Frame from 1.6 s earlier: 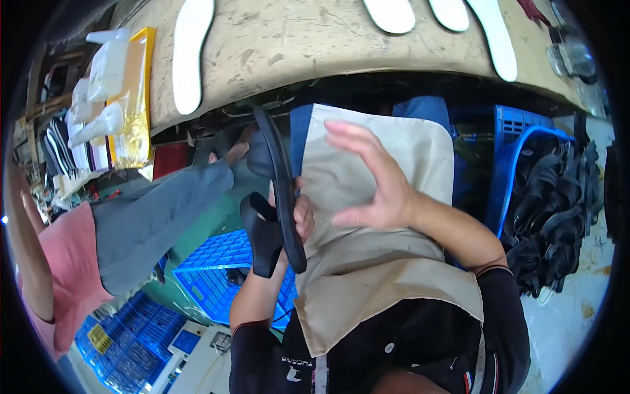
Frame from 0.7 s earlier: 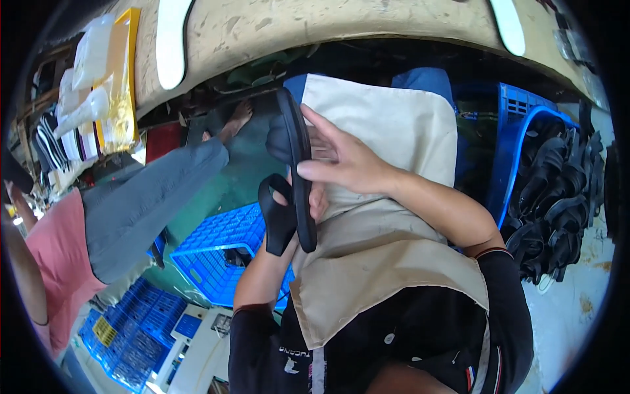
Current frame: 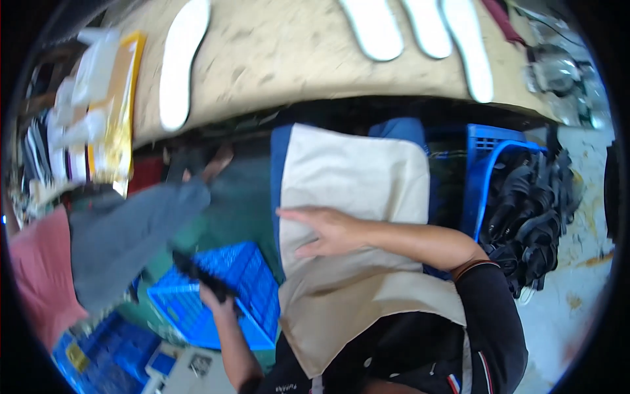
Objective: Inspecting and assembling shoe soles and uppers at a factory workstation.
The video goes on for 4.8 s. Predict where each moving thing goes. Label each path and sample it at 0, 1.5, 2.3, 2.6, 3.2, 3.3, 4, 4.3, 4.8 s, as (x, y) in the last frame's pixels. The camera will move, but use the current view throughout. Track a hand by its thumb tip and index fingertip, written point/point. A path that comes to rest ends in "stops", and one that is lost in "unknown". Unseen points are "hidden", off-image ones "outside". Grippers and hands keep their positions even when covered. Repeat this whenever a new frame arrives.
black sandal upper with white underside: hidden hidden hidden (550, 218) (551, 213) (547, 214) (551, 254) (525, 141) (255, 205)
black sandal upper with white underside: hidden (588, 207) (586, 211) (580, 192) (565, 176) (565, 176) (562, 194) (564, 175) (564, 175)
left hand: (197, 276)/(206, 271) (391, 171)/(400, 163) (542, 239)/(567, 231) (542, 232)/(547, 226) (554, 238)/(553, 235) (558, 238)/(556, 233) (545, 224)/(550, 225) (508, 173)/(516, 160) (223, 191)/(207, 166)
right hand: (302, 253)/(281, 211) (590, 220)/(584, 237) (540, 248)/(547, 255) (570, 228)/(567, 221) (552, 209)/(554, 219) (554, 212)/(555, 219) (548, 233)/(547, 242) (562, 235)/(568, 170) (267, 189)/(248, 167)

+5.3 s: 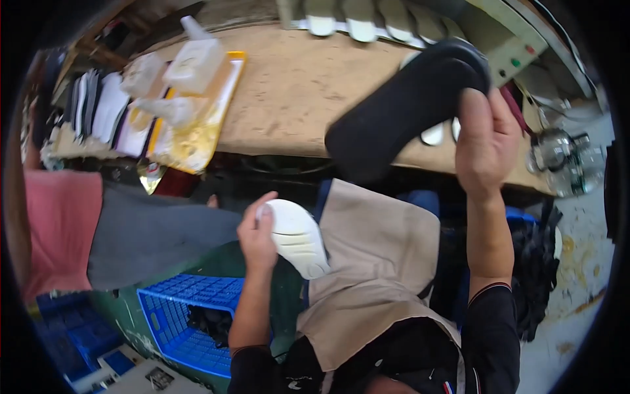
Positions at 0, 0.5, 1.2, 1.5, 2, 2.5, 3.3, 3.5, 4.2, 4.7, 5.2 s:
black sandal upper with white underside: (297, 236) (321, 189) (391, 213) (392, 218) (385, 223) (378, 220) (396, 234) (414, 176) (369, 232) (367, 235) (370, 240)
black sole with white underside: (406, 106) (430, 263) (436, 224) (430, 229) (409, 229) (406, 229) (386, 256) (401, 207) (393, 238) (388, 235) (389, 243)
left hand: (270, 211)/(271, 197) (290, 170)/(291, 150) (361, 189)/(371, 179) (365, 193)/(377, 188) (373, 199)/(386, 194) (370, 203)/(385, 199) (368, 250)/(379, 230) (308, 187)/(322, 157) (356, 204)/(365, 203) (360, 203)/(367, 200) (362, 214)/(369, 211)
right hand: (457, 96)/(446, 75) (462, 269)/(461, 253) (444, 255)/(439, 227) (434, 253)/(428, 234) (421, 230)/(412, 227) (415, 232)/(411, 235) (385, 267)/(397, 265) (413, 251)/(403, 247) (390, 245)/(393, 213) (388, 239)/(391, 204) (386, 253)/(394, 213)

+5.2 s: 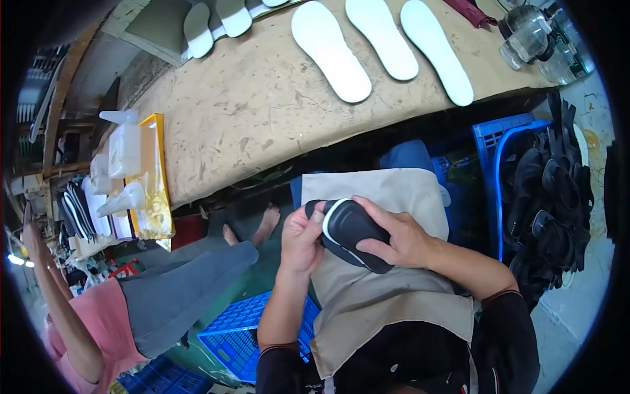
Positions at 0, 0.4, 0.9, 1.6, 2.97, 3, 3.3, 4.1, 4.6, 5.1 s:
black sandal upper with white underside: (337, 239) (345, 225) (361, 218) (372, 206) (345, 223) (343, 223) (347, 217) (341, 210) (358, 214) (376, 219)
black sole with white underside: (359, 234) (366, 218) (381, 213) (393, 209) (331, 221) (330, 221) (332, 222) (317, 200) (353, 202) (375, 213)
left hand: (321, 213)/(329, 206) (332, 188)/(339, 181) (341, 198)/(339, 194) (373, 228)/(388, 237) (326, 208)/(327, 191) (326, 207)/(326, 190) (325, 206)/(322, 191) (306, 209)/(331, 181) (330, 195)/(325, 179) (338, 178)/(347, 180)
right hand: (362, 246)/(355, 198) (362, 211)/(358, 164) (376, 226)/(380, 174) (389, 239)/(393, 171) (346, 198)/(339, 194) (345, 198)/(338, 194) (361, 245)/(359, 242) (376, 167)/(369, 146) (363, 179)/(357, 165) (375, 165)/(378, 181)

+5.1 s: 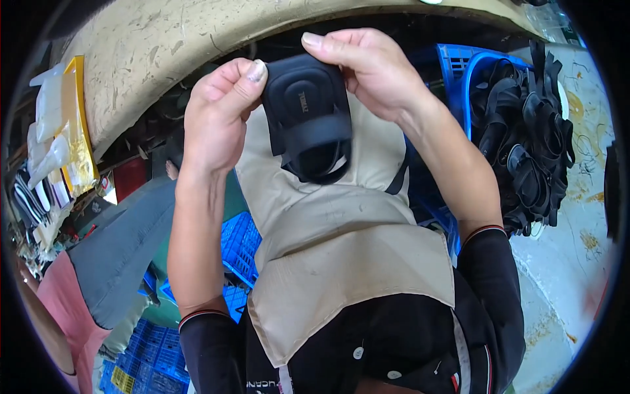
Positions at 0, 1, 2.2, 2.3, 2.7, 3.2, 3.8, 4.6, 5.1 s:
black sandal upper with white underside: (309, 118) (277, 136) (321, 120) (321, 119) (352, 125) (369, 132) (370, 134) (285, 183) (269, 170)
black sole with white underside: (307, 110) (277, 127) (312, 115) (313, 114) (340, 116) (356, 123) (362, 121) (282, 161) (261, 152)
left hand: (254, 68)/(268, 71) (222, 91)/(240, 87) (288, 48)/(298, 90) (295, 52)/(303, 91) (300, 106)/(320, 122) (332, 131)/(333, 131) (343, 137)/(346, 120) (250, 159)/(254, 159) (237, 123)/(238, 137)
right hand: (304, 46)/(309, 68) (241, 64)/(272, 92) (305, 100)/(310, 94) (313, 96)/(317, 93) (361, 99)/(354, 99) (388, 103)/(367, 105) (382, 123)/(364, 117) (269, 184)/(292, 161) (256, 171)/(287, 154)

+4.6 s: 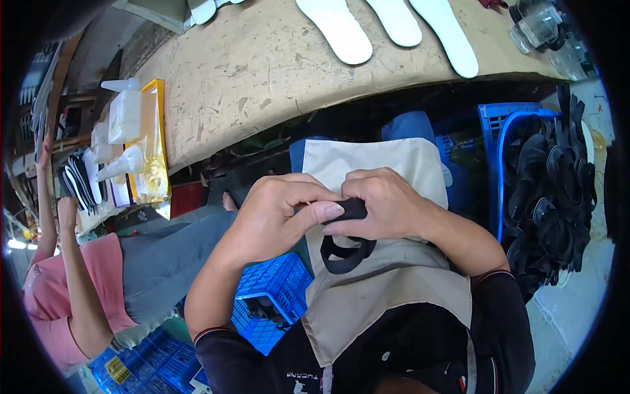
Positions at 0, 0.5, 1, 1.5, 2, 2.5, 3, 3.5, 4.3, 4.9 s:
black sandal upper with white underside: (346, 229) (334, 217) (345, 205) (316, 195) (326, 185) (345, 188) (348, 191) (343, 189) (329, 203) (318, 222)
black sole with white underside: (346, 212) (329, 202) (345, 205) (310, 196) (322, 185) (342, 181) (347, 186) (342, 184) (331, 196) (320, 211)
left hand: (324, 207)/(326, 207) (313, 177)/(312, 187) (309, 184)/(299, 179) (313, 229)/(312, 229) (293, 163)/(288, 148) (315, 159)/(310, 136) (311, 154)/(310, 149) (305, 136)/(317, 142) (283, 171)/(294, 166) (238, 203)/(268, 189)
right hand: (333, 228)/(353, 212) (323, 216)/(348, 206) (342, 190)/(340, 182) (331, 189)/(305, 167) (338, 199)/(324, 193) (337, 154)/(327, 132) (347, 140)/(346, 138) (335, 121)/(352, 141) (292, 139)/(318, 160) (296, 176)/(320, 190)

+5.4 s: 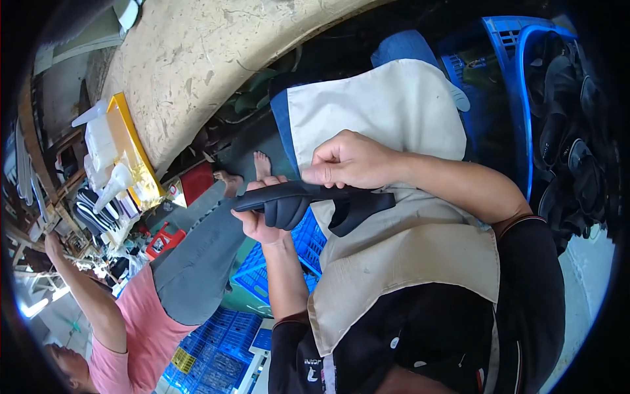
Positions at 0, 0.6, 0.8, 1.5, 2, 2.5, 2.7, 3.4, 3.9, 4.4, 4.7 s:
black sandal upper with white underside: (313, 205) (320, 190) (352, 163) (380, 149) (366, 147) (376, 138) (379, 136) (394, 129) (414, 126) (433, 130) (434, 130)
black sole with white underside: (311, 193) (320, 179) (349, 157) (375, 139) (363, 142) (372, 134) (375, 132) (390, 126) (406, 121) (422, 121) (421, 123)
left hand: (228, 211)/(267, 190) (239, 182)/(280, 159) (275, 125)/(298, 100) (327, 129)/(335, 116) (324, 96)/(330, 120) (354, 62)/(366, 91) (343, 69)/(357, 80) (355, 66)/(374, 68) (378, 89)/(391, 94) (397, 126)/(402, 121) (396, 119)/(402, 114)
right hand: (308, 177)/(328, 187) (313, 177)/(311, 162) (322, 144)/(311, 108) (379, 115)/(369, 118) (359, 117)/(362, 125) (366, 101)/(368, 116) (366, 93)/(369, 110) (387, 71)/(376, 83) (418, 68)/(400, 78) (460, 66)/(432, 76) (465, 62)/(430, 73)

